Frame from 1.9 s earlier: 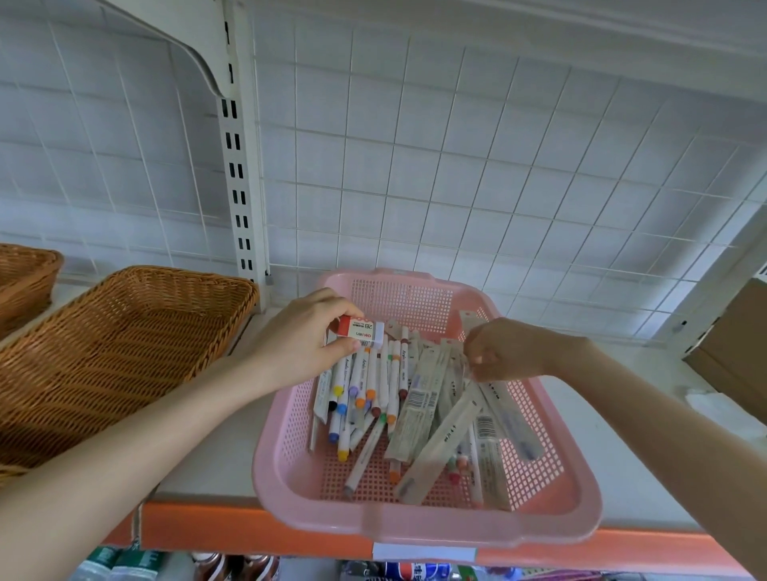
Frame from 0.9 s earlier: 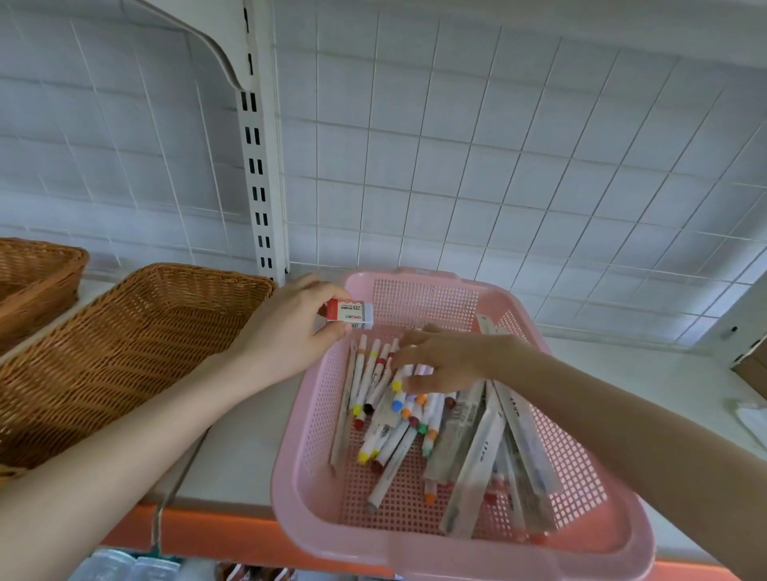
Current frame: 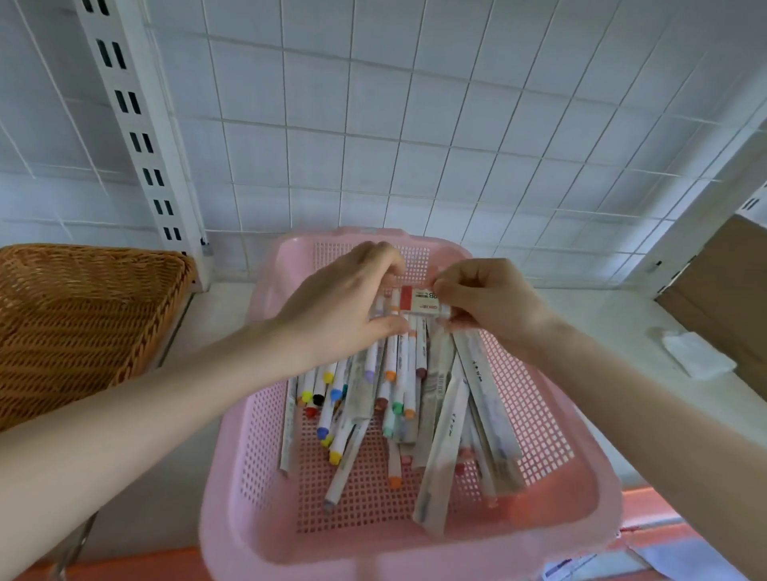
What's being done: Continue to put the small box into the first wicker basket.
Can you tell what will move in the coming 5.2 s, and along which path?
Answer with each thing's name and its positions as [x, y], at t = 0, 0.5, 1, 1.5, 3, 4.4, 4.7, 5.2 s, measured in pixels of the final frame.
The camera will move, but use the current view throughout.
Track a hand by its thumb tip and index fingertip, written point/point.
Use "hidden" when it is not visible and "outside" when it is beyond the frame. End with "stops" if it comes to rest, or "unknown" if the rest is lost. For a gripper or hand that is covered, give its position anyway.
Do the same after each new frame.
small red and white box: [421, 302] [476, 286] [483, 286] [494, 286] outside hidden outside outside
small red and white box: hidden [449, 317] [449, 317] [446, 322] outside hidden hidden outside
pile of markers and sleeved rulers: [395, 401] [392, 384] [386, 390] [391, 390] [337, 531] hidden hidden hidden
left hand: [415, 321]/[405, 269] [392, 410]/[386, 379] [444, 382]/[452, 365] [456, 317]/[441, 315] outside unknown
right hand: [431, 288]/[431, 298] [490, 278]/[482, 287] [497, 281]/[489, 290] [504, 286]/[500, 291] outside unknown

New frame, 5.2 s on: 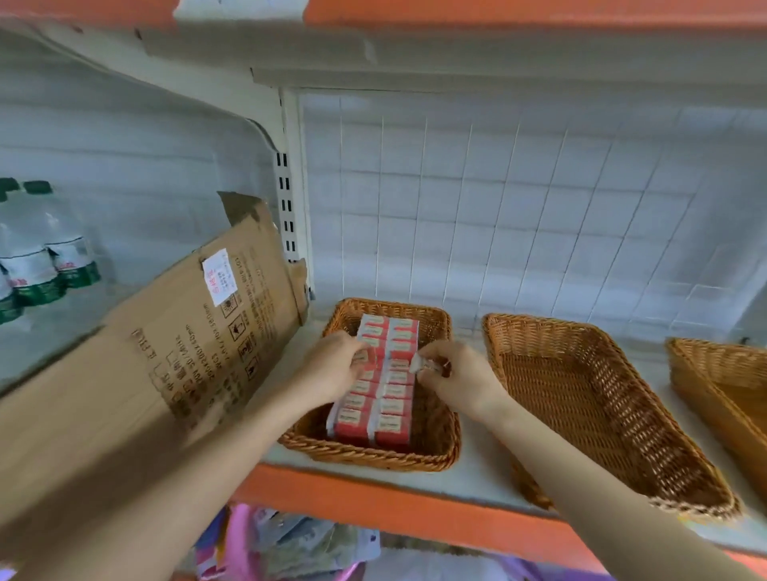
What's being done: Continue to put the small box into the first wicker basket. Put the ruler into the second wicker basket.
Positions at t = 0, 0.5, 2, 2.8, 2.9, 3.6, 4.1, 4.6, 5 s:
small red and white box: [425, 365] [414, 372] [397, 362] [399, 360] [396, 359] [398, 357] hidden hidden hidden
left hand: [369, 360]/[377, 345] [362, 357]/[370, 344] [365, 354]/[366, 357] [376, 352]/[370, 356] [382, 350]/[381, 354] [389, 348]/[377, 332] [614, 379]/[580, 341] outside outside
right hand: [418, 366]/[415, 347] [406, 372]/[409, 353] [399, 357]/[406, 352] [398, 355]/[404, 343] [393, 357]/[386, 348] [398, 346]/[398, 341] [692, 417]/[693, 366] outside outside

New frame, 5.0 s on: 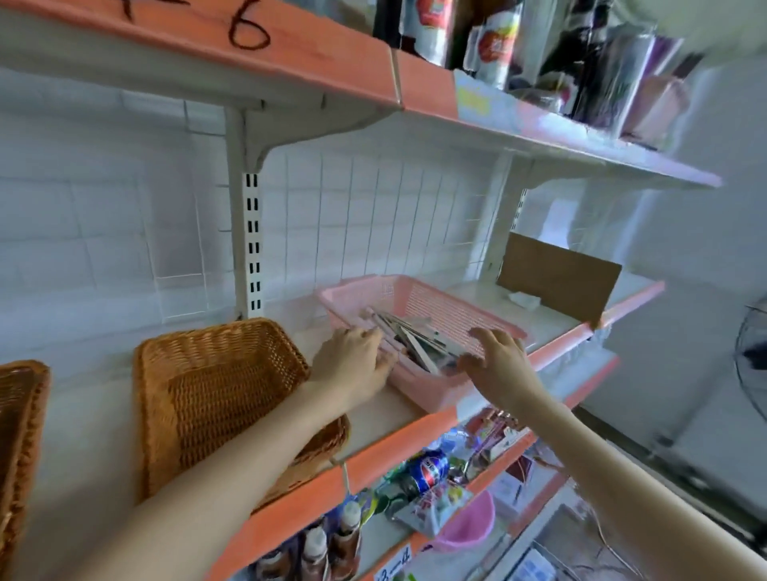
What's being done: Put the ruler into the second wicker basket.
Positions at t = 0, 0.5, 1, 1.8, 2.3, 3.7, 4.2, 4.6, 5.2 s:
ruler in translucent sleeve: hidden [425, 361] [416, 358] [406, 306] [406, 312] outside outside outside outside
ruler in translucent sleeve: hidden hidden hidden [423, 324] [438, 285] [14, 461] outside outside outside
left hand: [393, 348]/[380, 336] [417, 318]/[406, 311] [417, 354]/[413, 350] [408, 312]/[413, 320] [408, 307]/[407, 319] outside outside outside outside
right hand: [462, 353]/[468, 325] [451, 333]/[449, 326] [437, 321]/[428, 316] [416, 314]/[414, 314] [449, 306]/[452, 309] [17, 488]/[43, 497] outside outside outside

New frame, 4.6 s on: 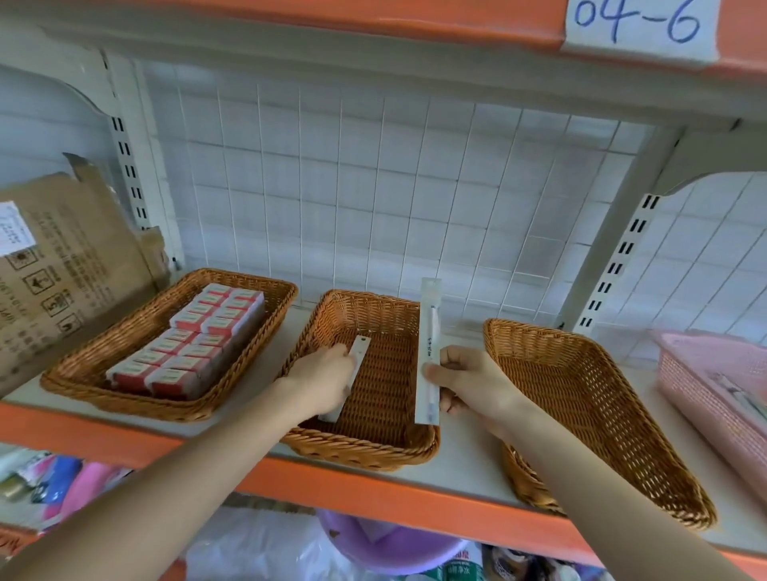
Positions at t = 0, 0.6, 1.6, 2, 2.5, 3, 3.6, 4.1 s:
ruler in translucent sleeve: [345, 377] [338, 370] [326, 375] stops
ruler in translucent sleeve: [428, 351] [411, 352] [346, 370] [345, 375] stops
left hand: [341, 380]/[347, 367] [342, 397]/[345, 364] [303, 367]/[299, 335] [302, 365]/[302, 337] [327, 364]/[327, 349] [597, 396]/[581, 362] outside outside
right hand: [422, 368]/[429, 377] [406, 368]/[405, 376] [349, 383]/[343, 380] [349, 385]/[345, 383] [390, 346]/[391, 325] [677, 404]/[686, 381] outside outside

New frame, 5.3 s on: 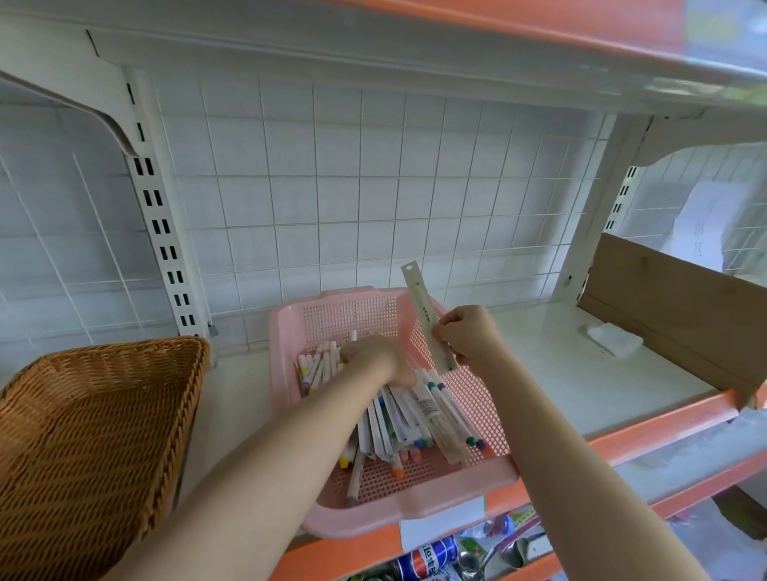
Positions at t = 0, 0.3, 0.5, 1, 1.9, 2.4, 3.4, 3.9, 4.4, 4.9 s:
ruler in translucent sleeve: hidden hidden [384, 327] [241, 302] outside outside outside stops
ruler in translucent sleeve: [428, 317] [428, 315] [424, 318] [279, 288] outside outside outside outside outside outside
left hand: [408, 376]/[385, 360] [393, 375]/[378, 363] [377, 358]/[373, 352] [229, 347]/[211, 355] outside outside outside outside outside outside
right hand: [442, 334]/[438, 334] [443, 333]/[439, 332] [437, 334]/[433, 336] [279, 320]/[282, 320] outside outside outside outside outside outside

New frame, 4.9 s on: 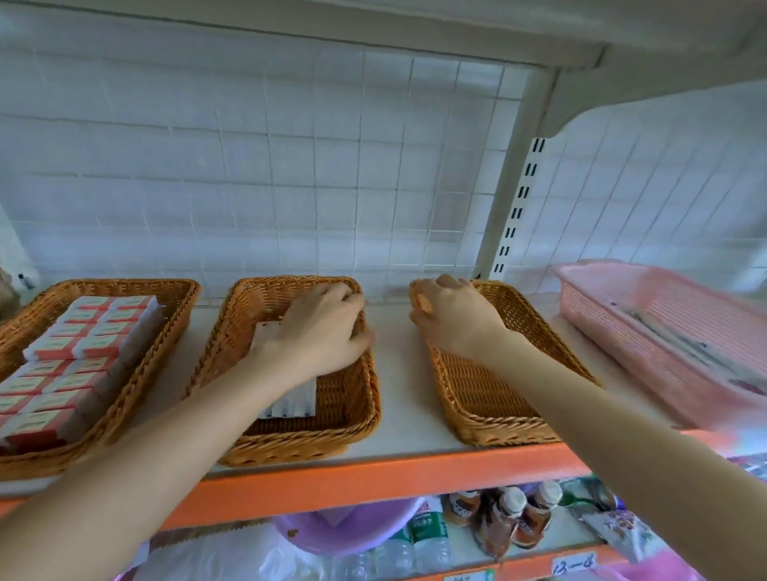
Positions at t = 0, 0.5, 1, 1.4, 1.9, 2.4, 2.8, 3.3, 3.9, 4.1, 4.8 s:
ruler in translucent sleeve: hidden hidden hidden hidden hidden [673, 332] [681, 281] [548, 277] [306, 329] [320, 349] [321, 364]
ruler in translucent sleeve: hidden hidden [751, 370] [738, 370] [731, 312] [734, 309] [743, 293] [599, 278] [381, 326] [379, 332] [387, 328]
left hand: [380, 324]/[366, 289] [656, 324]/[627, 302] [710, 341]/[673, 325] [700, 345]/[672, 328] [710, 341]/[668, 337] [682, 342]/[647, 325] [688, 305]/[680, 305] [555, 302]/[560, 299] [306, 363]/[315, 353] [317, 377]/[315, 370] [341, 390]/[333, 347]
right hand: [413, 305]/[416, 286] [714, 330]/[709, 311] [736, 354]/[765, 367] [743, 359]/[732, 358] [756, 316]/[735, 324] [759, 314]/[735, 317] [744, 301]/[753, 304] [594, 288]/[617, 287] [385, 345]/[403, 341] [386, 348]/[402, 349] [391, 342]/[395, 345]

